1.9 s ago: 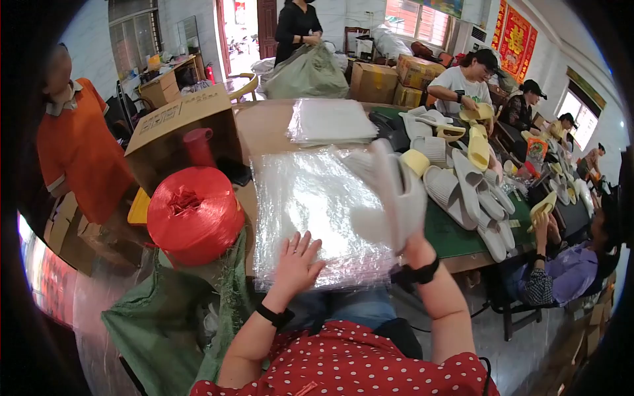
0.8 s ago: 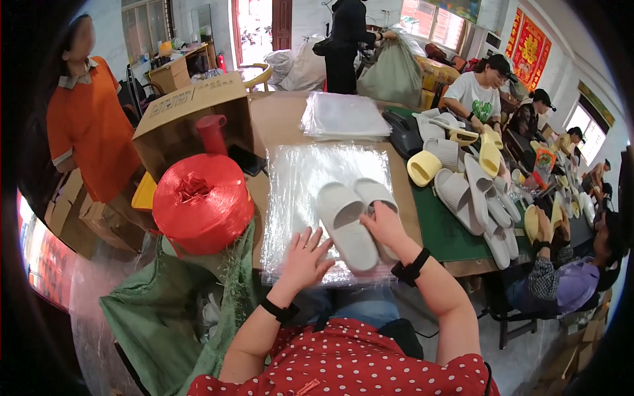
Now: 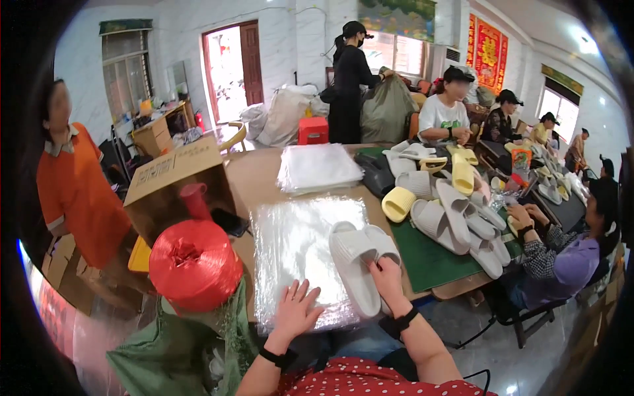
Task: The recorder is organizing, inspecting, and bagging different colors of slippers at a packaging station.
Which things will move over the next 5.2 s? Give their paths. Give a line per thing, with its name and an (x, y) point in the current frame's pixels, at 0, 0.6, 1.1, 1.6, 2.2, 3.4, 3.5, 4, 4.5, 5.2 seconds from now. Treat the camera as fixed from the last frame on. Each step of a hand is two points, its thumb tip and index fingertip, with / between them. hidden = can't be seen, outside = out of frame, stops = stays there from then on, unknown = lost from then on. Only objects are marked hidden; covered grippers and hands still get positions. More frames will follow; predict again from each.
pair of gray slippers: (364, 262) (404, 279) (396, 284) (393, 284) (353, 312) (315, 244) (319, 251) (318, 262) stops
clear plastic bag: (305, 257) (305, 257) (305, 257) (305, 257) (319, 253) (318, 258) (320, 263) stops
left hand: (324, 310)/(318, 289) (330, 312)/(320, 281) (324, 312)/(324, 290) (320, 305)/(323, 290) (314, 286)/(316, 276) (310, 306)/(323, 298) (300, 311)/(311, 300) (293, 315)/(277, 290) (270, 302)/(266, 283) (281, 317)/(291, 308)
right hand: (369, 263)/(377, 268) (404, 284)/(402, 283) (398, 287)/(399, 286) (398, 289)/(398, 284) (366, 321)/(365, 314) (316, 248)/(321, 242) (316, 257)/(324, 249) (365, 288)/(366, 287) (377, 286)/(371, 280) (381, 302)/(372, 296)

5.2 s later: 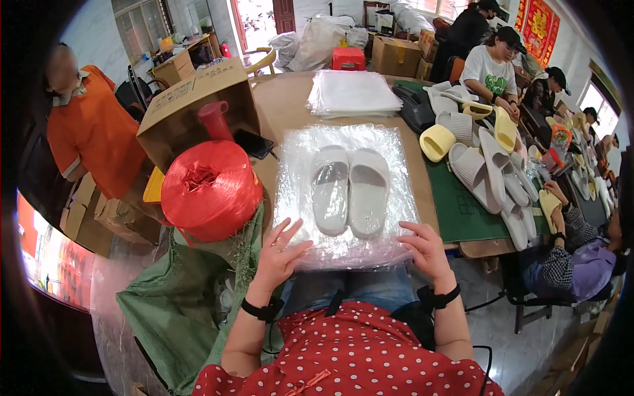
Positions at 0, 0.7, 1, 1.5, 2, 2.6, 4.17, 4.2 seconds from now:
pair of gray slippers: (350, 191) (350, 191) (350, 191) (350, 191) (350, 191) (350, 191) (352, 176) (354, 176)
clear plastic bag: (346, 196) (348, 188) (351, 187) (352, 188) (348, 185) (348, 180) stops
left hand: (299, 252)/(310, 242) (299, 212)/(296, 227) (321, 229)/(321, 206) (341, 236)/(342, 212) (339, 234)/(336, 210) (340, 234)/(337, 210) (321, 224)/(324, 203) (321, 223)/(324, 202)
right hand: (407, 247)/(400, 240) (409, 215)/(409, 227) (411, 214)/(414, 226) (348, 241)/(348, 215) (383, 229)/(398, 206) (342, 233)/(354, 204) (366, 218)/(390, 194) (366, 217)/(386, 195)

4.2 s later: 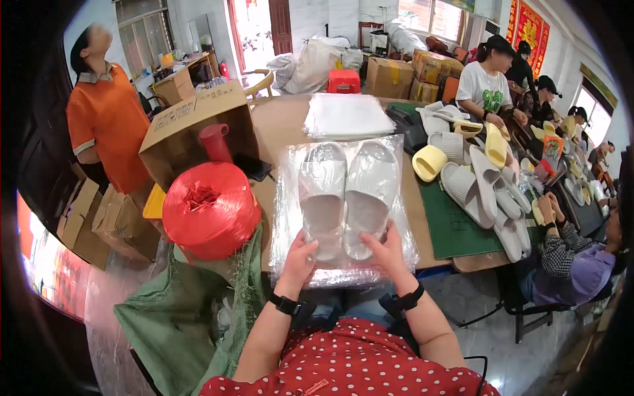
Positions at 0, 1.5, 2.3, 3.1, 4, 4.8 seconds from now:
pair of gray slippers: (347, 199) (167, 305) hidden hidden hidden hidden
clear plastic bag: (345, 199) (166, 305) hidden hidden hidden hidden
pair of yellow slippers: hidden hidden hidden (539, 184) (504, 203) (367, 200)
left hand: (317, 243)/(320, 224) (184, 337)/(173, 331) (229, 297)/(214, 299) (336, 257)/(335, 236) stops
right hand: (361, 237)/(380, 216) (362, 248)/(371, 227) (355, 249)/(366, 228) (422, 224)/(434, 212) (508, 210)/(520, 199) (384, 184)/(382, 173)

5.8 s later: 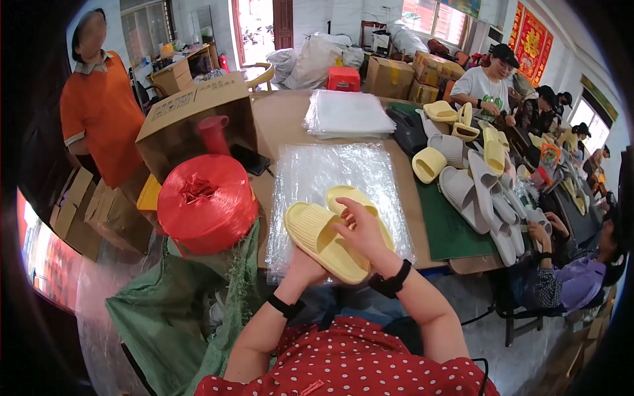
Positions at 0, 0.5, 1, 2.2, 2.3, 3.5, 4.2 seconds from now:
pair of yellow slippers: (339, 234) (336, 230) (384, 208) (370, 286) (370, 287) (348, 201) (358, 210)
clear plastic bag: (337, 203) (337, 203) (337, 203) (341, 206) (341, 206) (348, 211) (342, 217)
left hand: (342, 253)/(336, 229) (338, 253)/(332, 230) (338, 257)/(334, 234) (337, 236)/(338, 231) (337, 235)/(338, 230) (321, 254)/(322, 232) (303, 269)/(291, 240)
right hand: (335, 224)/(339, 202) (331, 234)/(341, 227) (381, 201)/(388, 208) (389, 288)/(389, 279) (386, 290)/(387, 282) (339, 199)/(350, 194) (407, 248)/(414, 240)

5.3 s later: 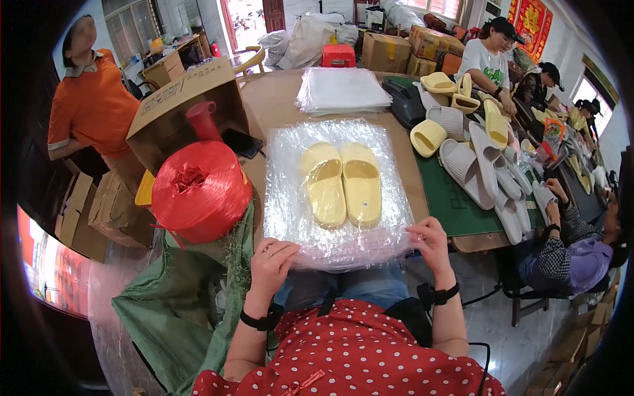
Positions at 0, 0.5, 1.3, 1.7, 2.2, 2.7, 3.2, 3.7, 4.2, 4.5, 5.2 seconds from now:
pair of yellow slippers: (343, 184) (343, 184) (343, 184) (343, 184) (343, 184) (347, 193) (352, 184) (348, 177) (259, 203) (155, 273) (214, 319)
clear plastic bag: (337, 194) (337, 187) (337, 187) (338, 185) (337, 186) (336, 186) (345, 182) (347, 176) (260, 201) (157, 273) (215, 317)
left hand: (287, 255)/(295, 246) (288, 217)/(293, 228) (334, 228)/(333, 206) (338, 231)/(339, 206) (334, 228)/(333, 206) (325, 219)/(297, 202) (330, 219)/(316, 200) (321, 234)/(318, 209) (255, 272)/(249, 242) (154, 321)/(150, 300) (281, 290)/(257, 251)
right hand: (411, 239)/(409, 230) (414, 215)/(412, 221) (404, 212)/(406, 220) (338, 236)/(341, 208) (360, 222)/(378, 196) (363, 221)/(383, 195) (366, 221)/(386, 195) (375, 221)/(417, 192) (340, 257)/(344, 217) (349, 223)/(361, 194) (350, 223)/(364, 196)

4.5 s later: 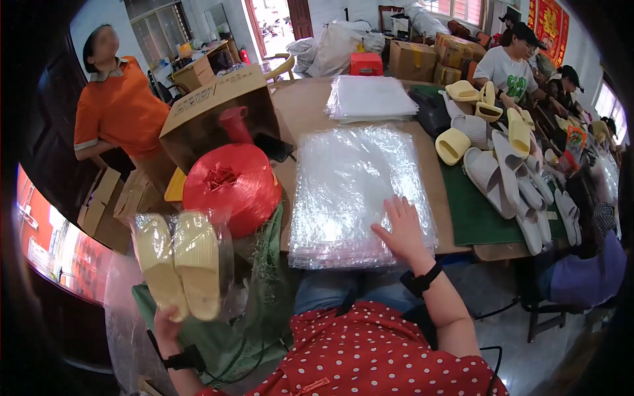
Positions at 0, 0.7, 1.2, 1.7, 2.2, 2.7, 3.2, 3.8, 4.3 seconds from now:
pair of yellow slippers: (180, 263) (234, 312) stops
clear plastic bag: (182, 263) (235, 310) stops
stack of clear plastic bags: (604, 178) (604, 178) (604, 178) (604, 178) (514, 169) (508, 170) (505, 96) (312, 172) (363, 206)
left hand: (174, 308)/(172, 289) (304, 286)/(284, 247) (369, 236)/(362, 214) (366, 237)/(359, 214) (364, 239)/(356, 215) (362, 237)/(355, 214) (369, 235)/(359, 212) (311, 197)/(323, 187) (294, 196)/(313, 192)
right hand: (374, 226)/(388, 199) (376, 226)/(391, 201) (467, 212)/(461, 204) (550, 201)/(553, 206) (523, 157)/(524, 166) (504, 165)/(513, 154) (537, 131)/(545, 104) (425, 145)/(412, 136) (417, 186)/(422, 179)

